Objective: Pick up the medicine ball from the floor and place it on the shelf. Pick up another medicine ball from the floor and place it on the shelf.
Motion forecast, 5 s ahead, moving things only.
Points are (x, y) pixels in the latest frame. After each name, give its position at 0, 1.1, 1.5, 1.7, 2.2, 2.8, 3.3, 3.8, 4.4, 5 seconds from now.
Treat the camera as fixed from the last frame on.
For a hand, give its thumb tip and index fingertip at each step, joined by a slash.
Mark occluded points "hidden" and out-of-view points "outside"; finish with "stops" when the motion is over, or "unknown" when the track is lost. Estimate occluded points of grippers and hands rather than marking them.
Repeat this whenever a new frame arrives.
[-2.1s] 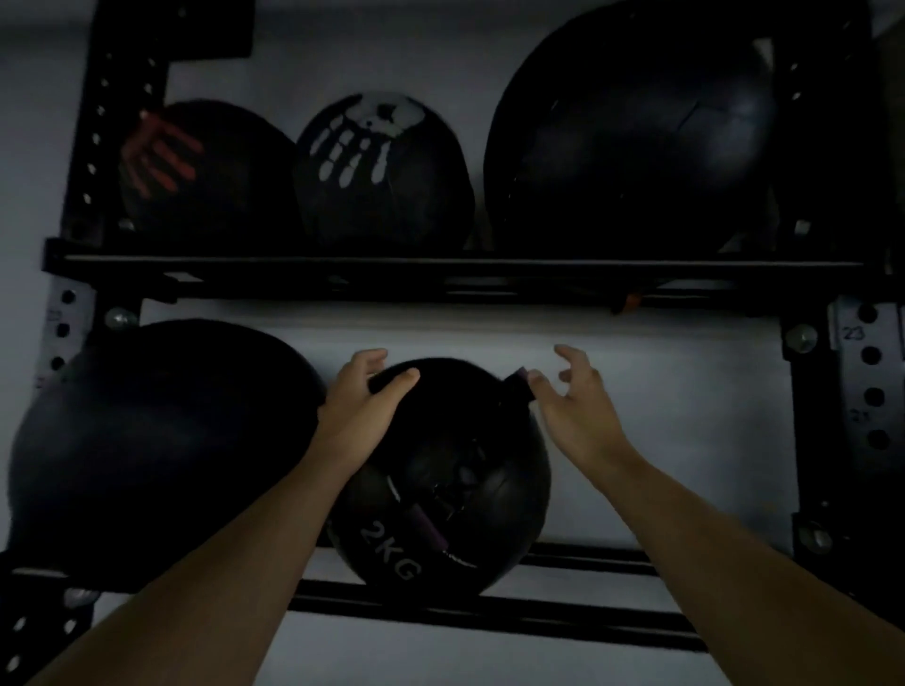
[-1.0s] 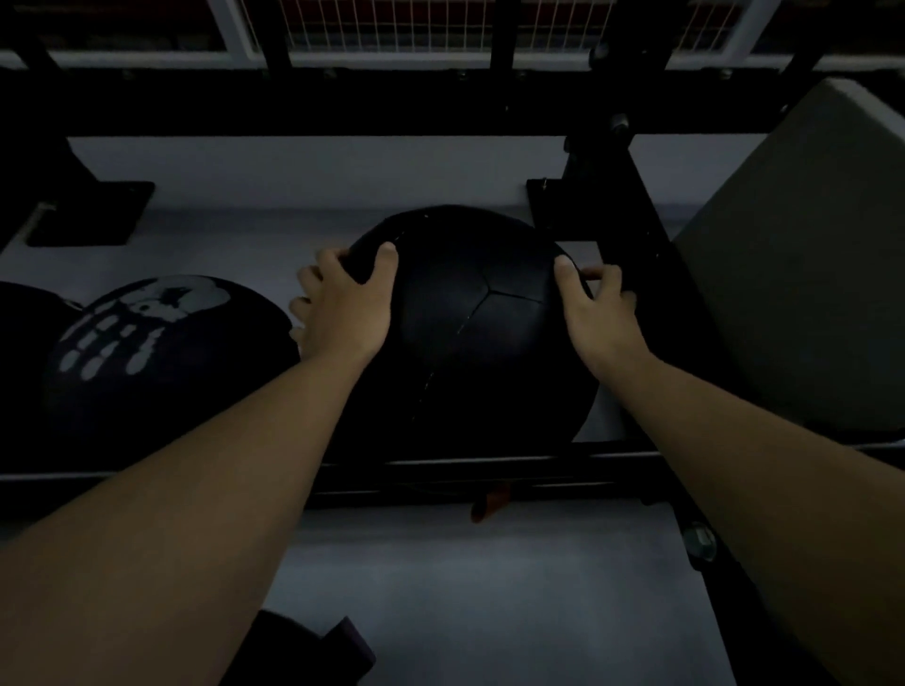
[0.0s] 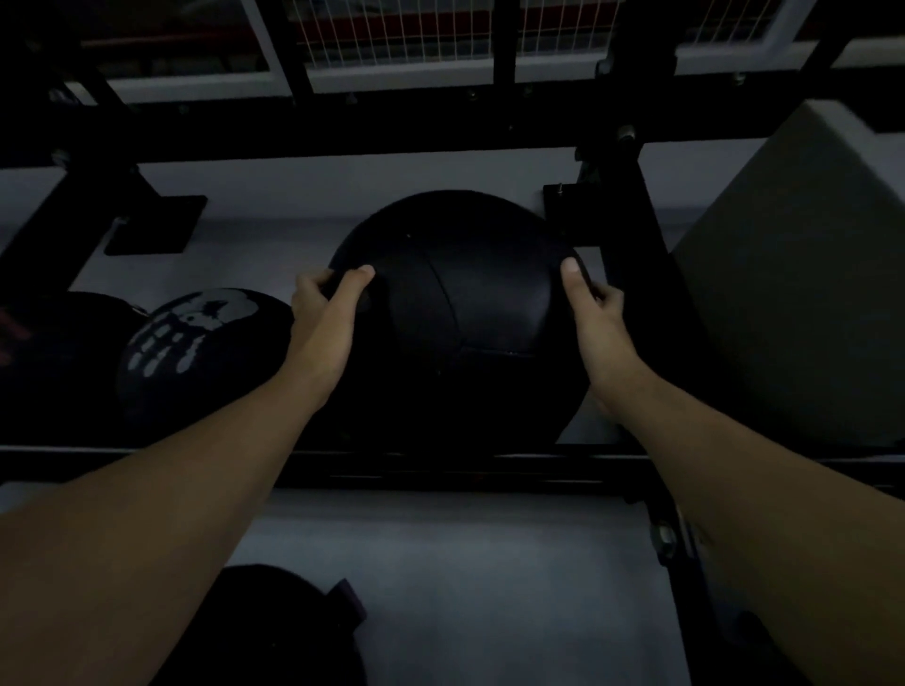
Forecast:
large black stitched medicine ball: (457, 322) (510, 460) outside outside outside outside outside stops
left hand: (363, 256)/(344, 273) (203, 284)/(250, 349) (257, 544)/(296, 556) (318, 582)/(324, 599) (497, 633)/(444, 555) outside/(400, 619) unknown
right hand: (565, 259)/(579, 277) outside/(819, 380) (875, 584)/(817, 564) (778, 619)/(745, 604) (603, 615)/(599, 563) outside/(665, 631) unknown

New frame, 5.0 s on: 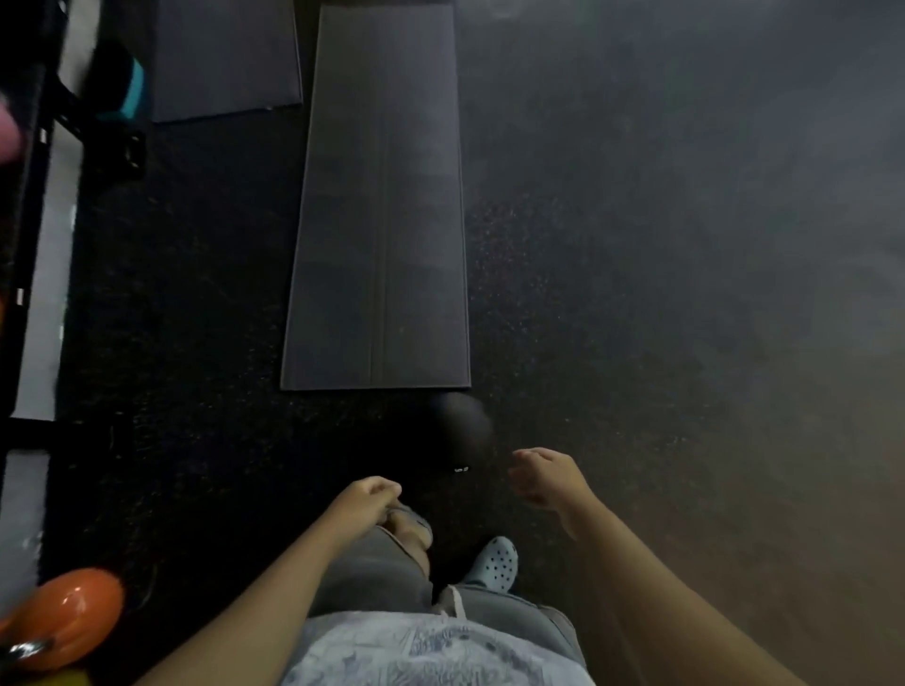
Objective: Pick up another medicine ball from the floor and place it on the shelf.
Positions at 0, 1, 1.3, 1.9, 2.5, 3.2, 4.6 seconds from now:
small black 6 kg slam ball: (452, 431) (459, 430) (446, 421) (360, 336) hidden hidden hidden
left hand: (394, 484)/(402, 489) (418, 414)/(429, 423) (403, 406)/(416, 414) (284, 332)/(315, 330) unknown
right hand: (523, 456)/(509, 461) (483, 406)/(471, 417) (471, 392)/(466, 406) (396, 289)/(392, 303) unknown

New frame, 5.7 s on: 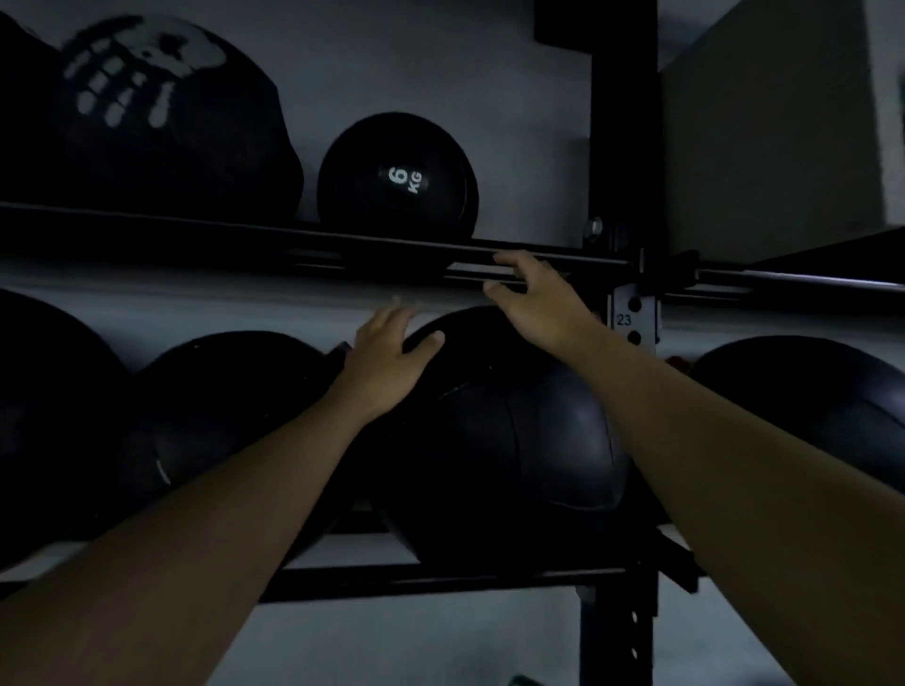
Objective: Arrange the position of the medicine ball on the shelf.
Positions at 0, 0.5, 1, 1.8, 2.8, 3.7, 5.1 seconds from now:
black 2 kg medicine ball with purple tabs: (226, 431) (226, 431) (226, 431) (226, 431) (243, 455) stops
large black stitched medicine ball: (495, 441) (503, 440) (489, 435) (477, 435) (529, 439) stops
left hand: (443, 332)/(422, 299) (469, 349)/(418, 336) (442, 361)/(397, 366) (434, 360)/(393, 366) (192, 335)/(182, 329) (179, 341)/(184, 339) (193, 350)/(194, 336)
right hand: (485, 279)/(491, 257) (558, 349)/(569, 328) (548, 345)/(561, 323) (544, 383)/(564, 337) (173, 392)/(257, 353) (185, 385)/(247, 343) (254, 332)/(275, 333)

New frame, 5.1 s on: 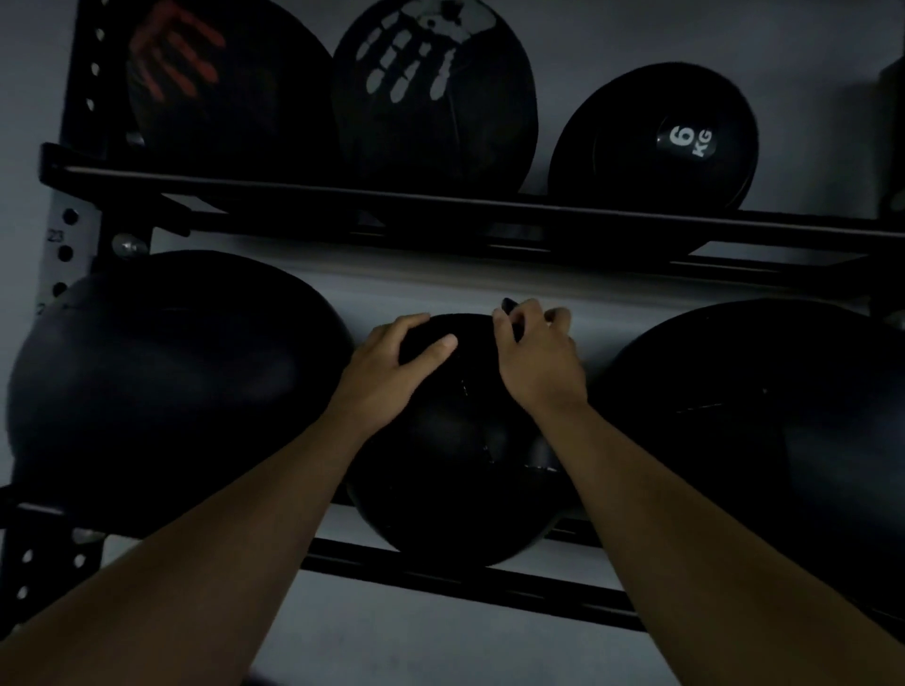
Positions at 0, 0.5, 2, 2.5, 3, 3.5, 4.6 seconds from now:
black 2 kg medicine ball with purple tabs: (464, 440) (462, 438) (490, 397) stops
large plain black medicine ball: (177, 389) (177, 389) (301, 407) (315, 406) (314, 384) stops
left hand: (452, 333)/(432, 318) (444, 301)/(428, 319) (79, 258)/(116, 258) (99, 269)/(121, 255) (161, 275)/(184, 253) (448, 177)/(444, 170) (691, 81)/(642, 61)
right hand: (497, 317)/(504, 319) (483, 315)/(483, 307) (110, 286)/(189, 249) (128, 289)/(195, 252) (247, 264)/(275, 247) (598, 107)/(606, 109) (710, 46)/(703, 75)

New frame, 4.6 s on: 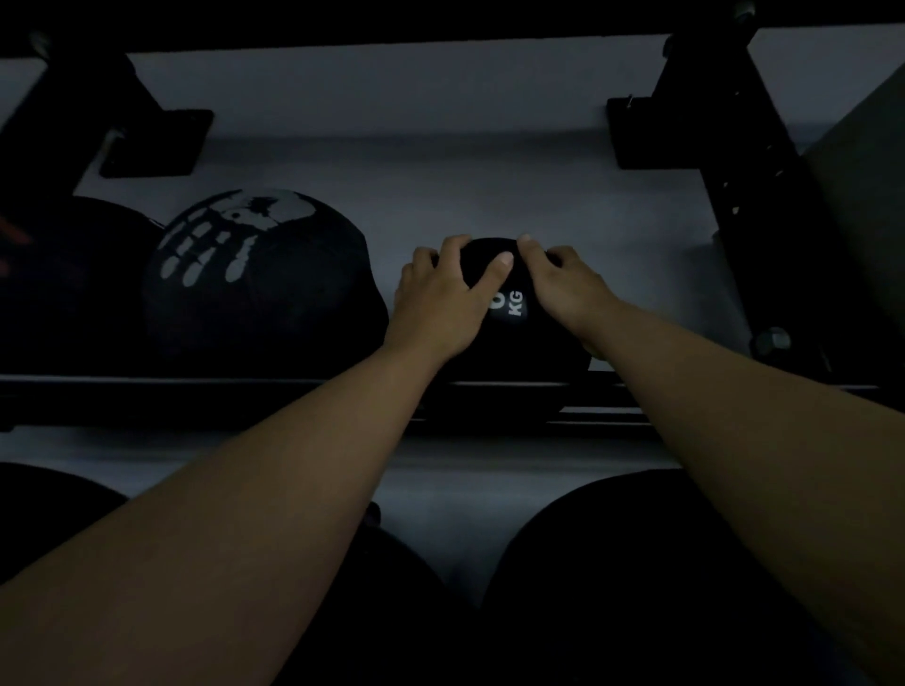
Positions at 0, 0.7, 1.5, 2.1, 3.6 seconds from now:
small black 6 kg slam ball: (502, 322) (490, 318) (464, 307) stops
black ball with white handprint: (262, 290) (262, 290) (264, 291) (265, 284) (175, 274)
left hand: (502, 252)/(466, 238) (478, 256)/(441, 243) (258, 188)/(285, 180) (184, 221)/(197, 205) outside
right hand: (513, 224)/(539, 247) (491, 235)/(491, 243) (296, 172)/(341, 182) (220, 215)/(251, 190) outside

